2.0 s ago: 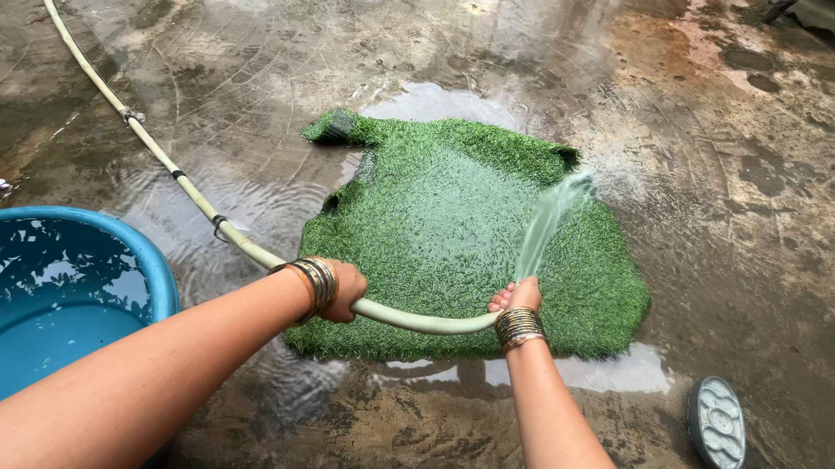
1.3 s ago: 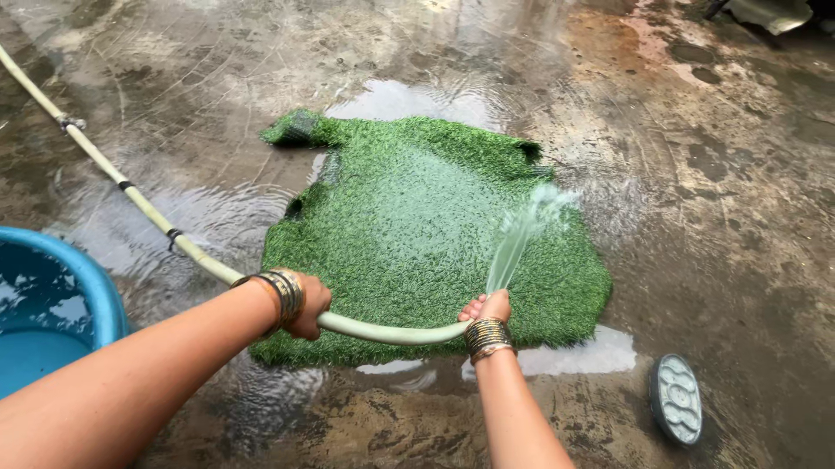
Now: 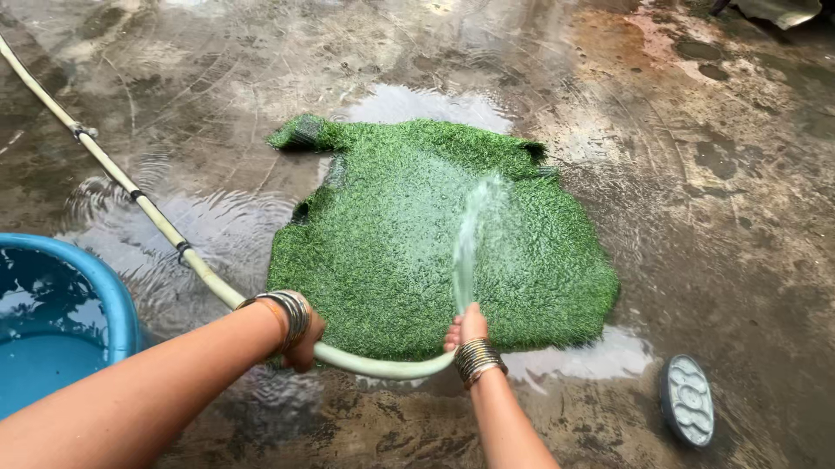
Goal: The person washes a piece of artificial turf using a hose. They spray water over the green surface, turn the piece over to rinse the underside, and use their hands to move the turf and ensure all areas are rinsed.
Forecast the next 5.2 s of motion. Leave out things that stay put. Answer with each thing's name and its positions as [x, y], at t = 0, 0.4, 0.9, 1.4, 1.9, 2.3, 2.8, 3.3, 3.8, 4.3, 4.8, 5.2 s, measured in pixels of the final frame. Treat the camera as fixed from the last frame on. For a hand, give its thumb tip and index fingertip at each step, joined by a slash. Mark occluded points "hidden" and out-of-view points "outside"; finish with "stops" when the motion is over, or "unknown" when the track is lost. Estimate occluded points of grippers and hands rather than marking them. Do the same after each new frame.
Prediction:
pale green garden hose: [189, 254] [189, 256] [192, 257] [187, 259] [182, 264] [181, 263] [178, 262] [198, 252] [194, 262] [213, 246] [196, 265] [173, 280]
left hand: [295, 367]/[290, 362] [304, 368]/[296, 357] [304, 374]/[296, 362] [302, 372]/[297, 361] [293, 383]/[288, 372] [295, 379]/[287, 371] [294, 379]/[286, 373] [325, 352]/[322, 338] [312, 366]/[305, 359] [341, 344]/[338, 334] [310, 377]/[304, 368] [283, 407]/[278, 398]
right hand: [472, 305]/[461, 320] [477, 302]/[464, 313] [471, 303]/[461, 317] [477, 296]/[466, 308] [461, 293]/[453, 307] [461, 285]/[454, 300] [457, 278]/[450, 294] [508, 281]/[492, 290] [485, 271]/[473, 286] [530, 289]/[516, 295] [485, 276]/[474, 288] [451, 292]/[442, 308]

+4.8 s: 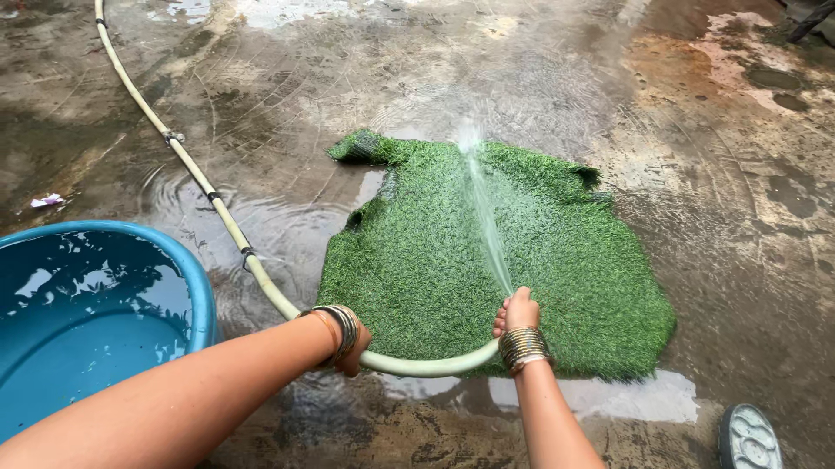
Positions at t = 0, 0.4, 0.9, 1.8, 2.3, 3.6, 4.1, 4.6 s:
pale green garden hose: [252, 261] [231, 272] [237, 270] [231, 279] [224, 279] [229, 278] [227, 281] [234, 275]
left hand: [346, 375]/[340, 366] [319, 402]/[314, 392] [310, 412]/[302, 403] [282, 440]/[275, 435] [296, 422]/[289, 417] [320, 410]/[328, 408] [318, 417]/[321, 404] [340, 396]/[343, 385]
right hand: [521, 292]/[509, 303] [485, 305]/[475, 320] [463, 317]/[459, 336] [425, 335]/[424, 356] [466, 305]/[458, 321] [482, 286]/[471, 303] [475, 282]/[465, 299] [508, 296]/[496, 310]

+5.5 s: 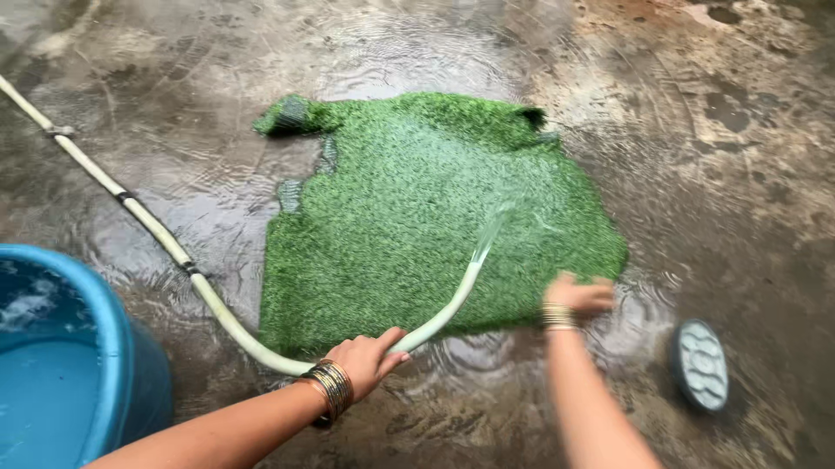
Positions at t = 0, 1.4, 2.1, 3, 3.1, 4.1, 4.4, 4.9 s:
pale green garden hose: [197, 279] [195, 279] [191, 272] [199, 279] [199, 280] [172, 274] [163, 276] [172, 281]
piece of green artificial turf: [433, 219] [426, 230] [396, 221] [490, 258] [501, 252] [459, 244] stops
left hand: [405, 354]/[399, 342] [374, 395]/[371, 385] [392, 343]/[390, 332] [385, 351]/[385, 340] [382, 352]/[382, 341] [344, 349]/[343, 338] [350, 369]/[349, 359] [381, 357]/[369, 355]
right hand: [569, 275]/[599, 283] [468, 235]/[475, 227] [585, 214]/[604, 219] [541, 259]/[566, 246] [506, 265]/[534, 252] [394, 244]/[395, 240] [455, 214]/[449, 233] [452, 255]/[432, 265]

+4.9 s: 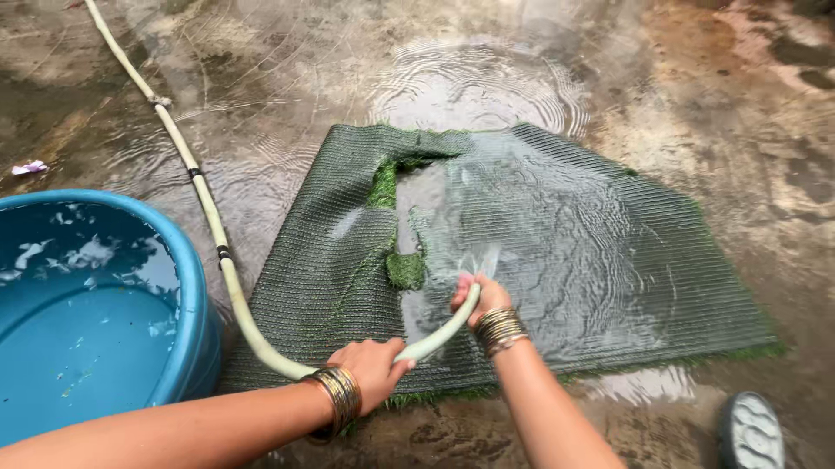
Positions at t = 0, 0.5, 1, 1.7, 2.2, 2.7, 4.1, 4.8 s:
pale green garden hose: [227, 263] [223, 258] [226, 267] [235, 272] [233, 273] [229, 272] [254, 249] [261, 243]
left hand: [413, 361]/[399, 359] [393, 428]/[383, 411] [393, 448]/[379, 429] [411, 438]/[396, 426] [387, 428]/[401, 407] [391, 415]/[407, 394] [371, 353]/[364, 349] [382, 338]/[380, 333]
right hand: [482, 275]/[462, 281] [473, 338]/[457, 353] [471, 347]/[455, 360] [472, 336]/[459, 353] [490, 321]/[477, 334] [499, 309]/[487, 322] [540, 302]/[528, 311] [564, 297]/[545, 303]

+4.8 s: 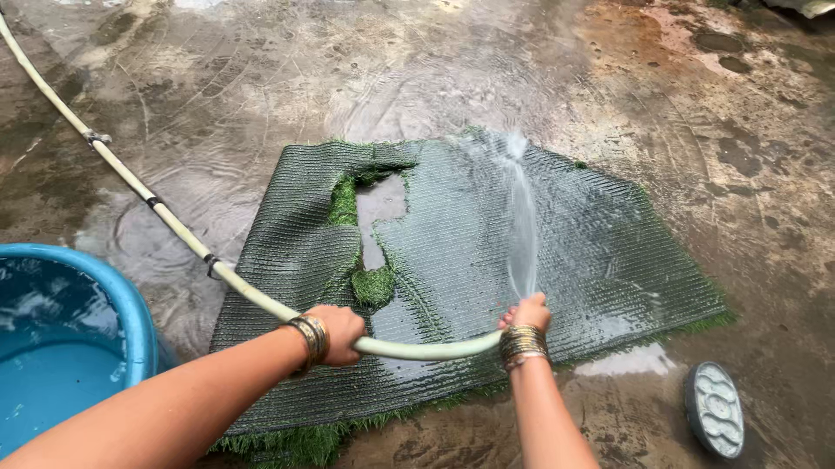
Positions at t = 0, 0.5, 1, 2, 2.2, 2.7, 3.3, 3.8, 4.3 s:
pale green garden hose: [218, 267] [238, 248] [229, 258] [173, 281] [155, 298] [160, 303] [169, 301] [183, 289] [201, 281]
left hand: [354, 356]/[353, 350] [371, 334]/[368, 329] [359, 349]/[357, 346] [288, 426]/[286, 408] outside/[241, 466] [272, 466]/[254, 465] [300, 445]/[273, 445] [317, 418]/[305, 413] [335, 398]/[331, 390]
right hand: [538, 295]/[519, 303] [569, 325]/[544, 329] [547, 326]/[531, 339] [425, 315]/[431, 337] [401, 312]/[406, 331] [414, 295]/[412, 315] [433, 271]/[427, 294] [470, 270]/[462, 287] [496, 275]/[487, 291]

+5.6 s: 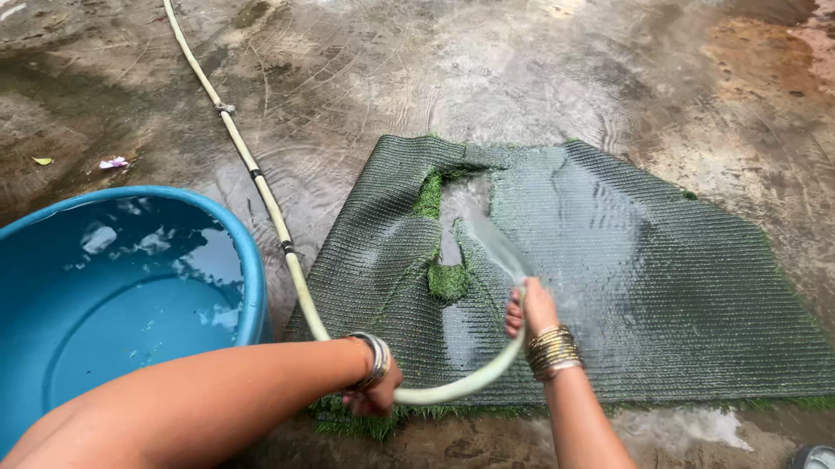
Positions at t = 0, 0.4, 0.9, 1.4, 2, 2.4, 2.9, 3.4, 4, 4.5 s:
pale green garden hose: [291, 258] [282, 274] [297, 265] [291, 268] [283, 270] [274, 269] [278, 262] [291, 256] [283, 261] [276, 266]
left hand: [377, 413]/[364, 411] [389, 409]/[394, 416] [410, 314]/[414, 309] [394, 343]/[400, 333] [430, 311]/[435, 309] [466, 349]/[450, 378] [453, 400]/[417, 416] [493, 374]/[456, 388] [468, 401]/[431, 411] [437, 377]/[421, 379]
right hand: [525, 279]/[517, 298] [448, 307]/[438, 326] [431, 343]/[429, 360] [454, 364]/[446, 381] [499, 336]/[486, 347] [565, 322]/[544, 329] [511, 294]/[500, 314] [582, 293]/[570, 306] [528, 297]/[518, 316] [480, 280]/[475, 276]

